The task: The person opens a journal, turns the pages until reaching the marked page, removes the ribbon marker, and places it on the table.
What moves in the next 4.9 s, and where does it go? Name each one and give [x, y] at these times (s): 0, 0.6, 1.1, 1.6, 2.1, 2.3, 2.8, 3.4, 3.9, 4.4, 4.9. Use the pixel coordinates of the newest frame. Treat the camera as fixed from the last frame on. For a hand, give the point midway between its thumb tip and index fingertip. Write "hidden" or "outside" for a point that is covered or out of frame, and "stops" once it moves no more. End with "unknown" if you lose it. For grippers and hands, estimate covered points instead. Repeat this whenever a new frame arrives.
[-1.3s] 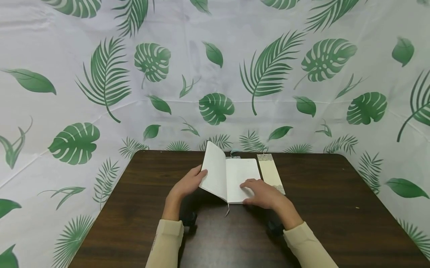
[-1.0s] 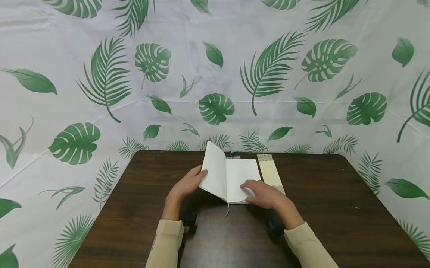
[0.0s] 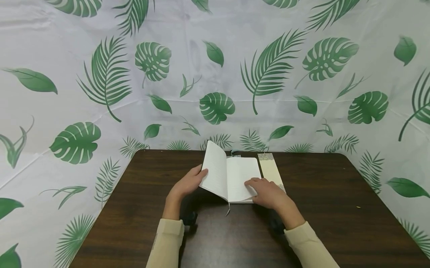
right hand: [251, 192] [251, 171] [234, 176] [224, 188] [229, 187] [233, 187] [240, 190] [243, 192] [249, 186] [250, 168] [229, 186]

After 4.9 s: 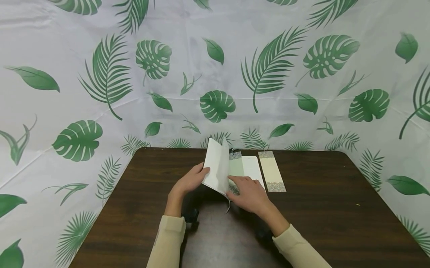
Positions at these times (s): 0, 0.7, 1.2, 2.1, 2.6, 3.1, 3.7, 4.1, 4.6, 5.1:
pale green bookmark with blue patterned ends: [236, 170] [236, 170] [236, 170] [235, 174] [243, 171] [272, 163] [288, 169] [287, 171] [285, 169] [290, 171]
right hand: [230, 184] [225, 189] [230, 189] [243, 176] [256, 164] [282, 157] [298, 164] [298, 166] [285, 164] [250, 173]

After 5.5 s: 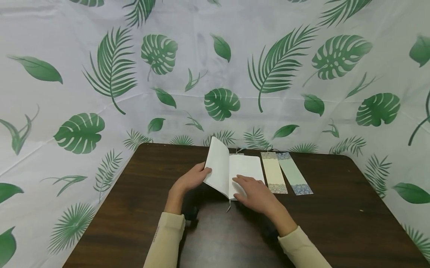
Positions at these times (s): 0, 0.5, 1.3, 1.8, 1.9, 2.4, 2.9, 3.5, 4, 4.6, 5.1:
right hand: [236, 187] [240, 192] [250, 193] [256, 191] [259, 185] [251, 175] [233, 189] [234, 194] [244, 194] [246, 192] [250, 193]

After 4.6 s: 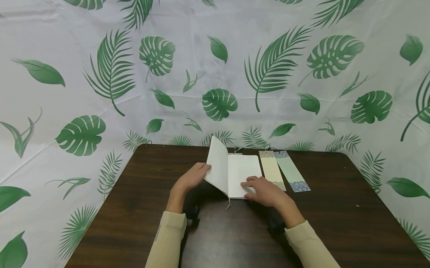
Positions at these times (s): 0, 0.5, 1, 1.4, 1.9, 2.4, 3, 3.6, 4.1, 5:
right hand: [245, 191] [249, 191] [253, 176] [243, 173] [227, 186] [231, 190] [245, 190] [250, 190] [256, 178] [227, 190]

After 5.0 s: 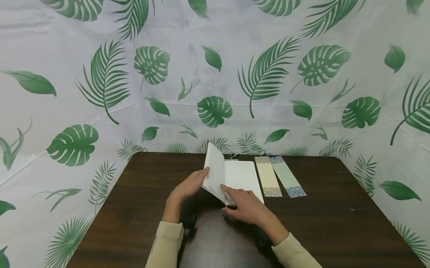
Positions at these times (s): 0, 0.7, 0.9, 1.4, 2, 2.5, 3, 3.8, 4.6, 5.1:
right hand: [224, 197] [231, 198] [236, 197] [239, 196] [250, 199] [251, 178] [232, 187] [227, 195] [238, 196] [241, 196]

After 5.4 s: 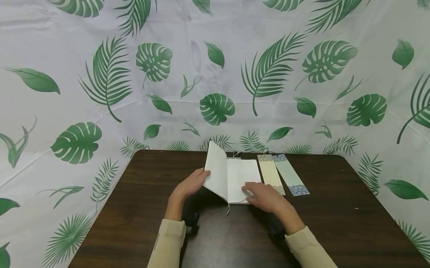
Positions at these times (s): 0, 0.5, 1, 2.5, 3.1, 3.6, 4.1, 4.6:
cream bookmark with patterned ends: hidden [234, 189] [234, 189] [234, 189] [221, 179] [224, 178] [227, 177] [239, 172]
right hand: [247, 194] [250, 186] [245, 174] [234, 181] [242, 181] [244, 179] [244, 171] [256, 165]

